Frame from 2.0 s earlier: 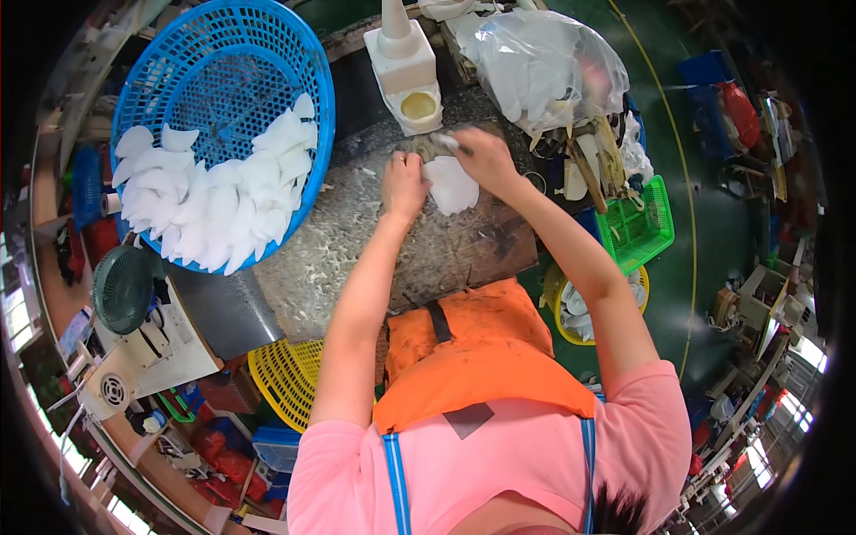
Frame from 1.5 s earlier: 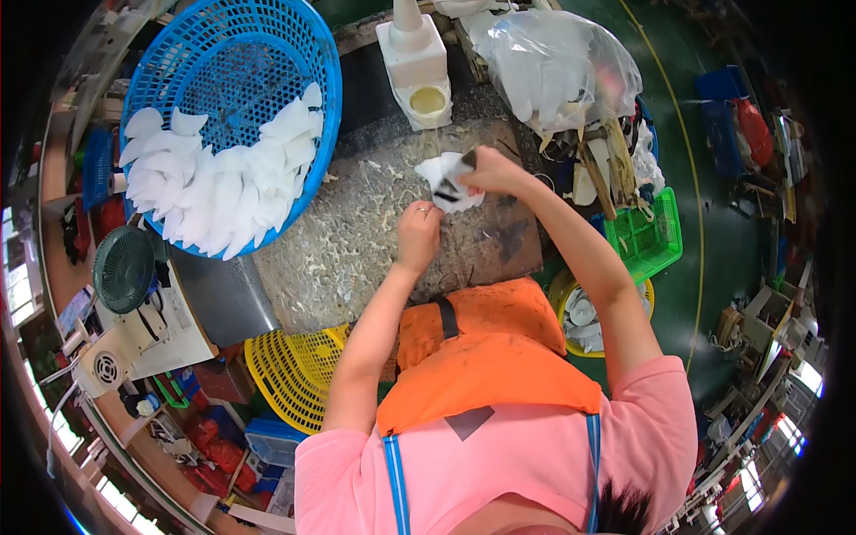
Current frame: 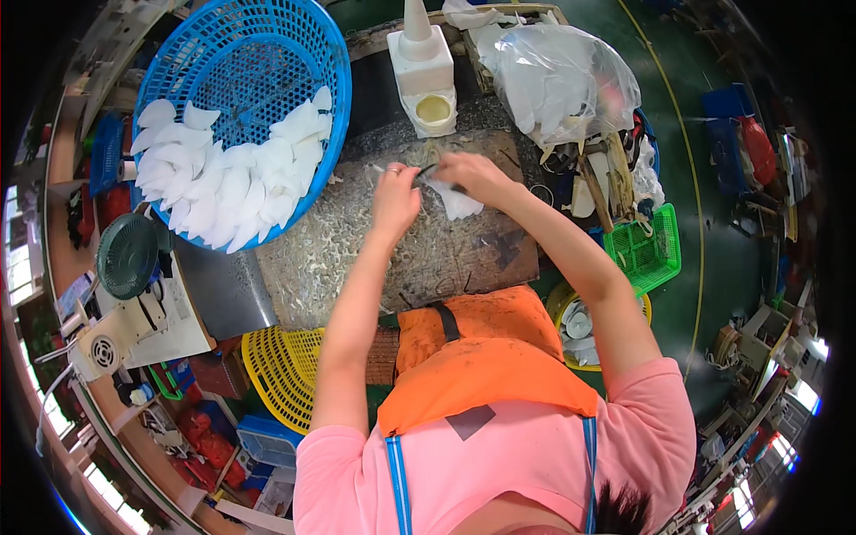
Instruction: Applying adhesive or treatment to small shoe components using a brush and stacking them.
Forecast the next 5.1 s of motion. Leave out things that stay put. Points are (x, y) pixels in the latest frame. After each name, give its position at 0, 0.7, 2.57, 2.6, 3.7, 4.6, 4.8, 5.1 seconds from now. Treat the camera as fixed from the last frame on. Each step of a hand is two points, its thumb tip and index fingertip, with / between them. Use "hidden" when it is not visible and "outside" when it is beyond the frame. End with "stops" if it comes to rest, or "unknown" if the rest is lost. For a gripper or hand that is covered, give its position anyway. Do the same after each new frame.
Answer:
small glue brush: (428, 174) (460, 172) (446, 117) (447, 117) (472, 175) (472, 244) (470, 240) (479, 221)
white crescent shoe piece: hidden hidden (449, 187) (450, 187) (460, 217) hidden hidden hidden
white crescent shoe piece: hidden hidden hidden hidden hidden (444, 188) (447, 205) (361, 145)
left hand: (414, 190)/(417, 172) (439, 224)/(442, 220) (435, 182)/(432, 163) (435, 181)/(432, 162) (457, 247)/(465, 241) (435, 205)/(429, 188) (431, 199)/(432, 190) (346, 173)/(345, 164)
right hand: (454, 181)/(440, 177) (458, 178)/(464, 174) (455, 121)/(442, 108) (457, 122)/(443, 109) (467, 181)/(465, 176) (486, 244)/(464, 234) (484, 250)/(472, 238) (484, 220)/(488, 212)

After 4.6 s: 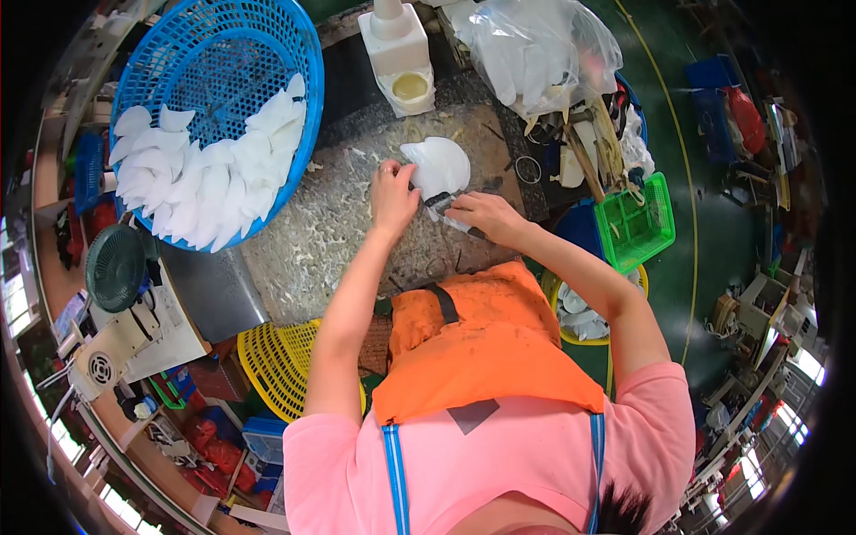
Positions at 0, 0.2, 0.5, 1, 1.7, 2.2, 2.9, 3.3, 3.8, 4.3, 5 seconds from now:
small glue brush: (459, 225) (457, 221) (464, 200) (434, 164) (460, 157) (468, 150) (470, 150) (463, 154) (430, 133) (463, 196) (421, 93)
white crescent shoe piece: (425, 170) (430, 187) (333, 132) hidden hidden hidden hidden hidden hidden hidden hidden
left hand: (417, 188)/(409, 171) (412, 183)/(413, 173) (320, 163)/(318, 154) (311, 138)/(313, 125) (415, 201)/(419, 194) (426, 203)/(426, 200) (212, 218)/(186, 229) (343, 71)/(305, 53) (262, 234)/(255, 203) (427, 169)/(425, 145) (426, 170)/(425, 147)
right hand: (473, 224)/(450, 215) (472, 229)/(459, 218) (469, 198)/(472, 191) (455, 171)/(438, 166) (466, 169)/(457, 159) (466, 158)/(474, 159) (471, 155)/(473, 144) (464, 160)/(466, 147) (437, 139)/(437, 129) (479, 198)/(466, 188) (430, 98)/(417, 87)

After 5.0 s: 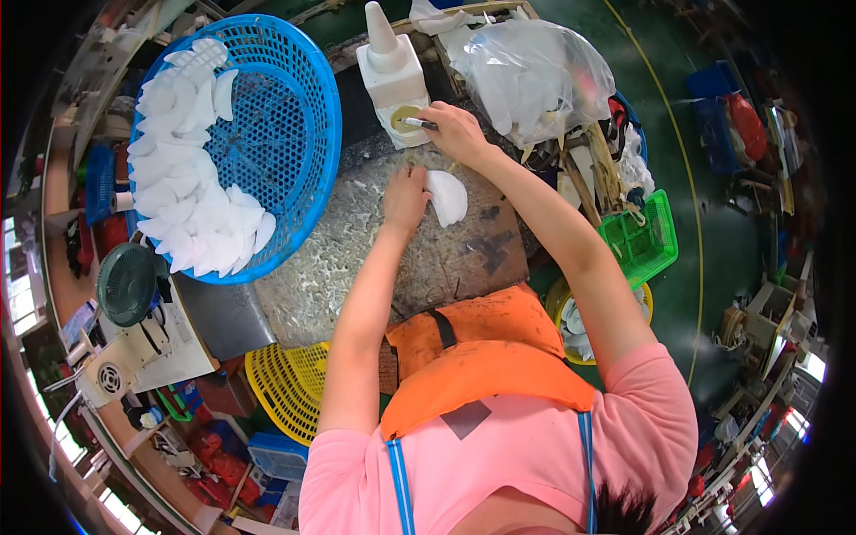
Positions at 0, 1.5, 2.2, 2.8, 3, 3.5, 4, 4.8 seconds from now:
small glue brush: (420, 123) (448, 229) (453, 169) (461, 180) (443, 157) (458, 167) (451, 192) (439, 178)
white crescent shoe piece: (441, 197) (437, 199) (273, 217) hidden hidden hidden hidden hidden
white crescent shoe piece: hidden hidden hidden (245, 250) (333, 201) (270, 246) stops
left hand: (427, 198)/(425, 176) (428, 233)/(428, 227) (271, 242)/(273, 234) (245, 256)/(234, 236) (380, 190)/(389, 183) (250, 234)/(254, 224) (424, 193)/(420, 169) (428, 225)/(432, 219)
right hand: (429, 128)/(416, 117) (452, 219)/(450, 209) (455, 176)/(456, 166) (464, 187)/(464, 179) (445, 163)/(448, 154) (461, 172)/(458, 162) (476, 205)/(464, 193) (434, 181)/(443, 176)

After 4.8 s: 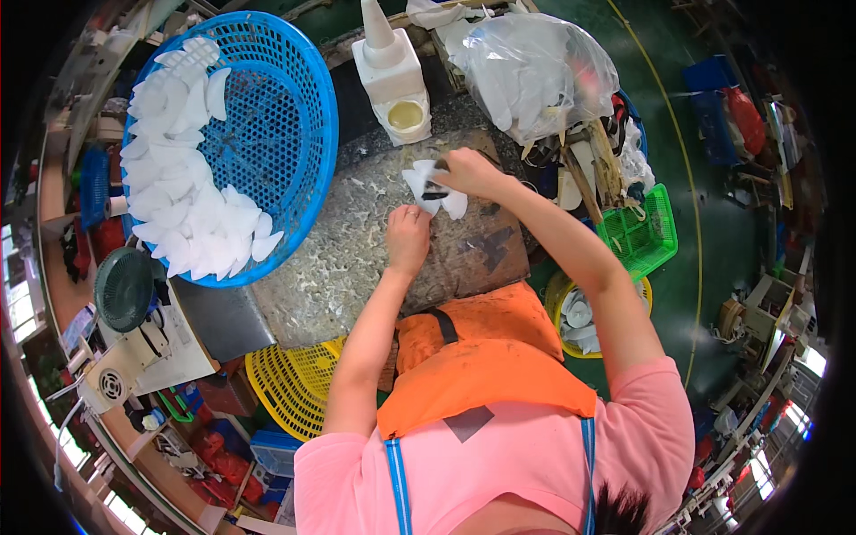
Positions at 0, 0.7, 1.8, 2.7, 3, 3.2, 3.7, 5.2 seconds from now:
small glue brush: (436, 174) (436, 155) (438, 165) (442, 169) (468, 200) (432, 135) (482, 129) (435, 167)
white crescent shoe piece: (421, 190) (267, 175) (265, 223) hidden hidden hidden hidden hidden
white crescent shoe piece: hidden (448, 187) (429, 197) (291, 221) (291, 223) (291, 223) (291, 223) hidden
left hand: (425, 222)/(429, 216) (276, 217)/(272, 209) (433, 227)/(434, 224) (292, 230)/(290, 221) (289, 236)/(254, 210) (367, 190)/(353, 175) (427, 184)/(426, 172) (351, 207)/(342, 193)
right hand: (431, 177)/(439, 172) (445, 158)/(436, 148) (444, 184)/(446, 173) (471, 191)/(450, 178) (474, 209)/(467, 197) (436, 143)/(433, 131) (475, 134)/(477, 124) (455, 168)/(441, 157)

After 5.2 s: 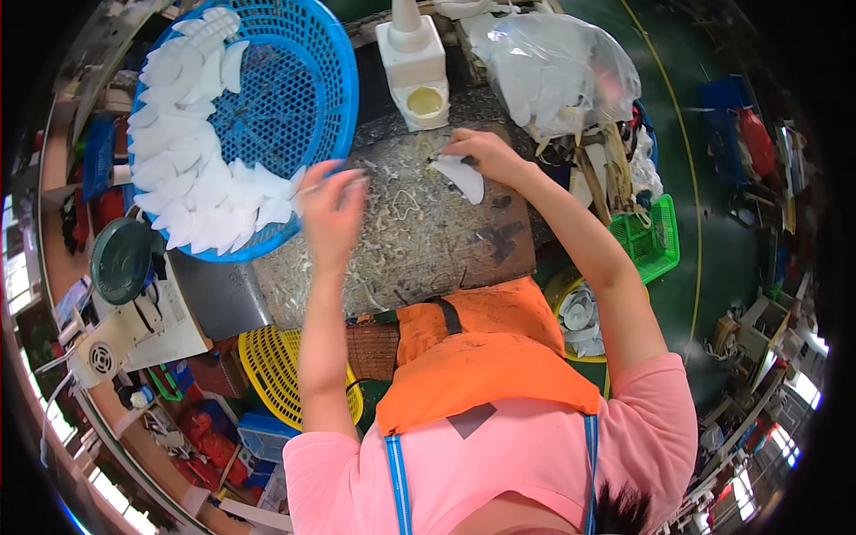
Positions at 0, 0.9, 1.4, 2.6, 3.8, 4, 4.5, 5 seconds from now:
small glue brush: (448, 156) (430, 98) (465, 187) (473, 168) (472, 225) (456, 145) (432, 98) (422, 105)
left hand: (362, 189)/(354, 175) (455, 187)/(448, 179) (438, 208)/(441, 205) (443, 172)/(435, 157) (434, 209)/(437, 202) (454, 223)/(461, 216) (257, 238)/(254, 229) (256, 251)/(224, 253)
right hand: (467, 159)/(454, 146) (431, 104)/(432, 94) (467, 196)/(463, 186) (485, 171)/(480, 165) (478, 231)/(472, 221) (461, 149)/(462, 142) (436, 93)/(445, 73) (568, 95)/(585, 87)

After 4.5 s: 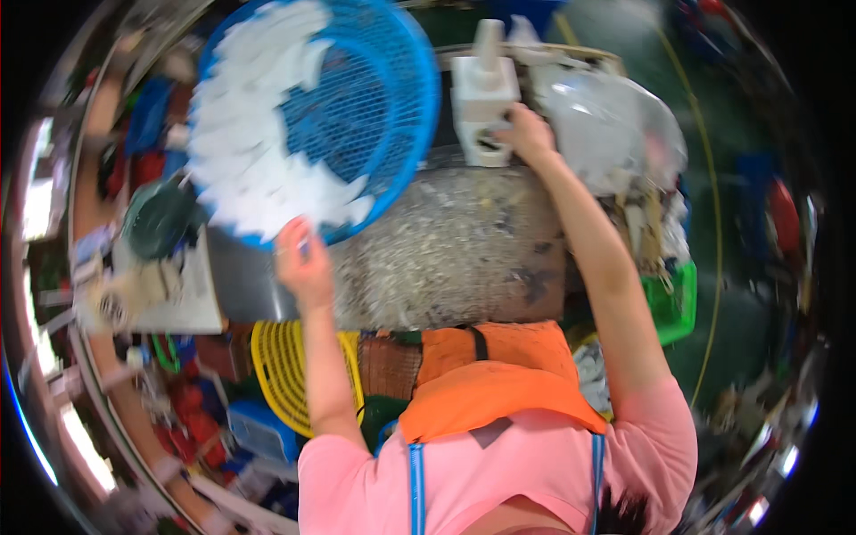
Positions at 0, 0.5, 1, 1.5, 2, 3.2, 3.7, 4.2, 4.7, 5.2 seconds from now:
clear plastic bag of white pieces: (615, 131) (618, 132) (604, 134) (597, 125) (585, 121) (615, 136) stops
stack of long white pieces: hidden hidden hidden hidden hidden (632, 222) (492, 276) (409, 279) (432, 286) (509, 231)
left hand: (307, 234)/(307, 225) (300, 246)/(268, 241) (368, 295)/(325, 286) (361, 297)/(329, 301) (356, 284)/(333, 285) (346, 253)/(343, 264) (470, 278)/(466, 240) (380, 267)/(431, 240) (414, 267)/(446, 258) (474, 247)/(457, 226)
right hand: (495, 133)/(506, 114) (614, 154)/(630, 148) (564, 126)/(555, 128) (598, 155)/(605, 143) (548, 135)/(589, 119) (624, 223)/(629, 203) (489, 302)/(501, 252) (470, 295)/(482, 269) (432, 266)/(460, 224) (498, 230)/(517, 198)

